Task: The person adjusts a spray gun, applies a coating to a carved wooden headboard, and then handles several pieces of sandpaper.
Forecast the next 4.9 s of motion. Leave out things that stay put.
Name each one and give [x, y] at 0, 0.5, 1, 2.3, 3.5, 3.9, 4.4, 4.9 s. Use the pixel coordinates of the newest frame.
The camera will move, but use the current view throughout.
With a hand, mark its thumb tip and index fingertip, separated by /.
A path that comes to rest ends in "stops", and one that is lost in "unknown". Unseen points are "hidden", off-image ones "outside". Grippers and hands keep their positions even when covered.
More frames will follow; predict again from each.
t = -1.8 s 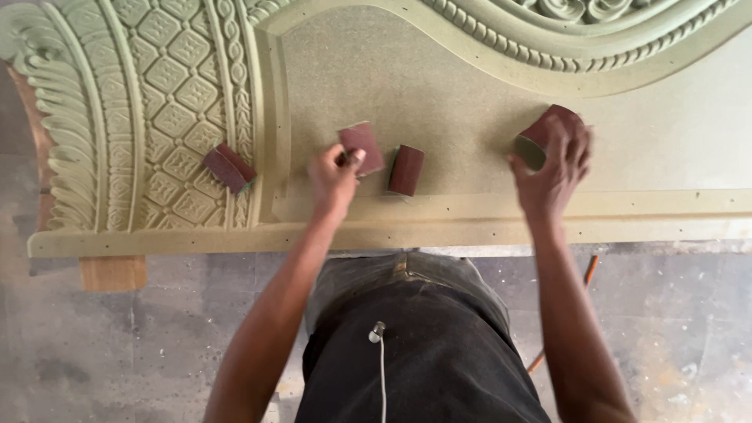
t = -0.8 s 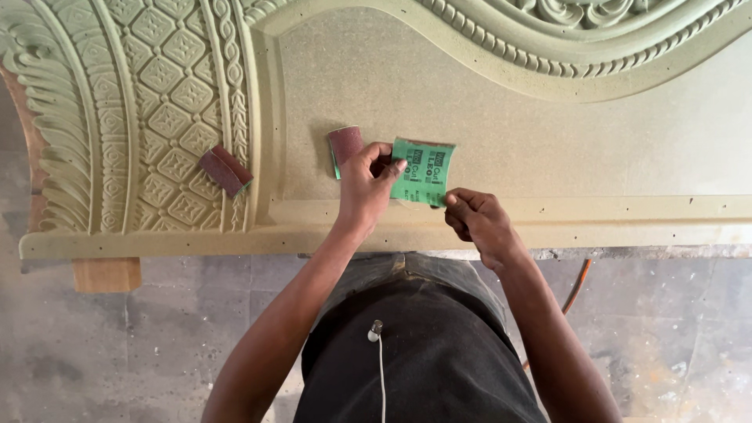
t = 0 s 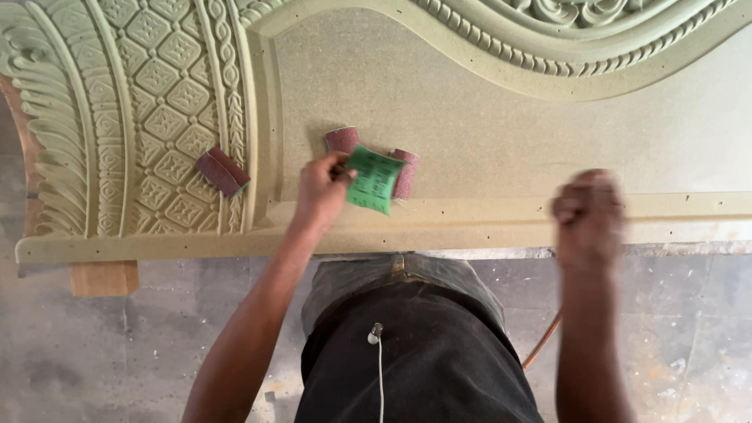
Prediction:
maroon sandpaper sheet with green back: [372, 180] [373, 158] [422, 205] [444, 174] [422, 187] [421, 201] [408, 206] [461, 166]
left hand: [355, 173]/[359, 166] [360, 170]/[355, 164] [407, 197]/[427, 180] [434, 188]/[440, 153] [427, 179]/[424, 165] [419, 198]/[414, 191] [399, 199]/[395, 194] [411, 193]/[406, 156]
right hand: [596, 176]/[580, 191] [549, 269]/[553, 246] [449, 194]/[427, 185] [459, 184]/[452, 160] [437, 175]/[432, 178] [436, 187]/[433, 191] [428, 197]/[421, 208] [477, 170]/[466, 175]

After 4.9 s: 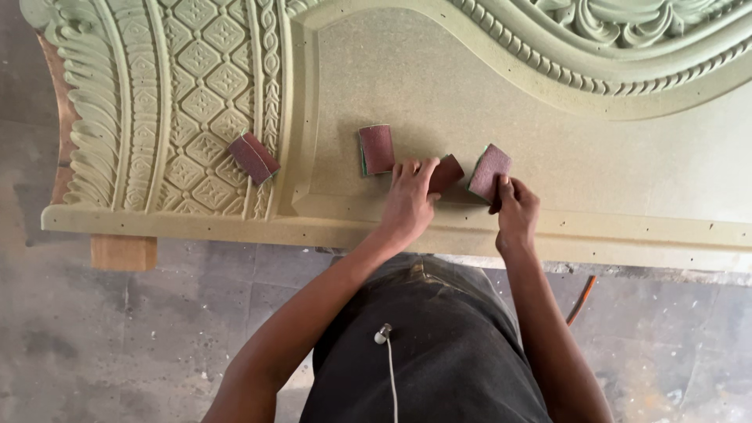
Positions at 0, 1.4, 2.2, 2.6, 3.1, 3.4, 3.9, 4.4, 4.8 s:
maroon sandpaper sheet with green back: [489, 173] [382, 188] [258, 336] [149, 396] [62, 408] [10, 320] outside outside outside
folded maroon sandpaper piece: [253, 157] [348, 188] [225, 379] outside outside outside outside outside outside
left hand: [438, 194]/[437, 157] [357, 188]/[340, 144] [195, 374]/[213, 313] [148, 399]/[125, 375] [76, 417]/[8, 389] [1, 346]/outside outside outside outside
right hand: [504, 177]/[493, 181] [399, 183]/[397, 181] [269, 315]/[262, 311] [172, 375]/[131, 371] [70, 414]/[51, 398] [22, 302]/[19, 291] outside outside outside

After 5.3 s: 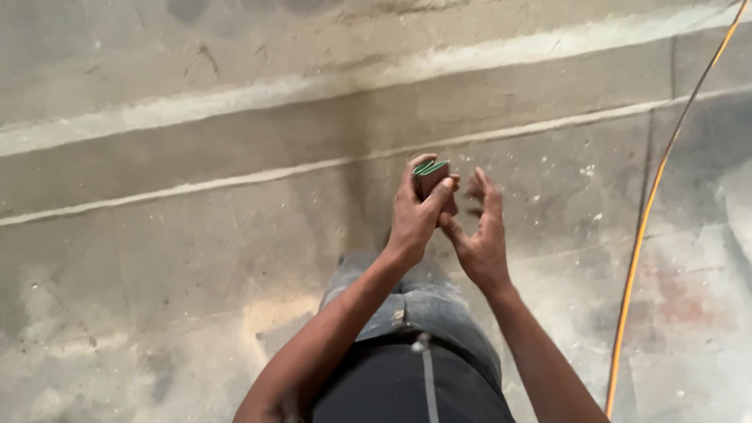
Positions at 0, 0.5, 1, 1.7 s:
maroon sandpaper sheet with green back: [434, 186] outside outside outside
folded maroon sandpaper piece: [428, 180] outside outside outside
left hand: [445, 181]/[438, 158] outside outside outside
right hand: [439, 218]/[469, 180] outside outside outside

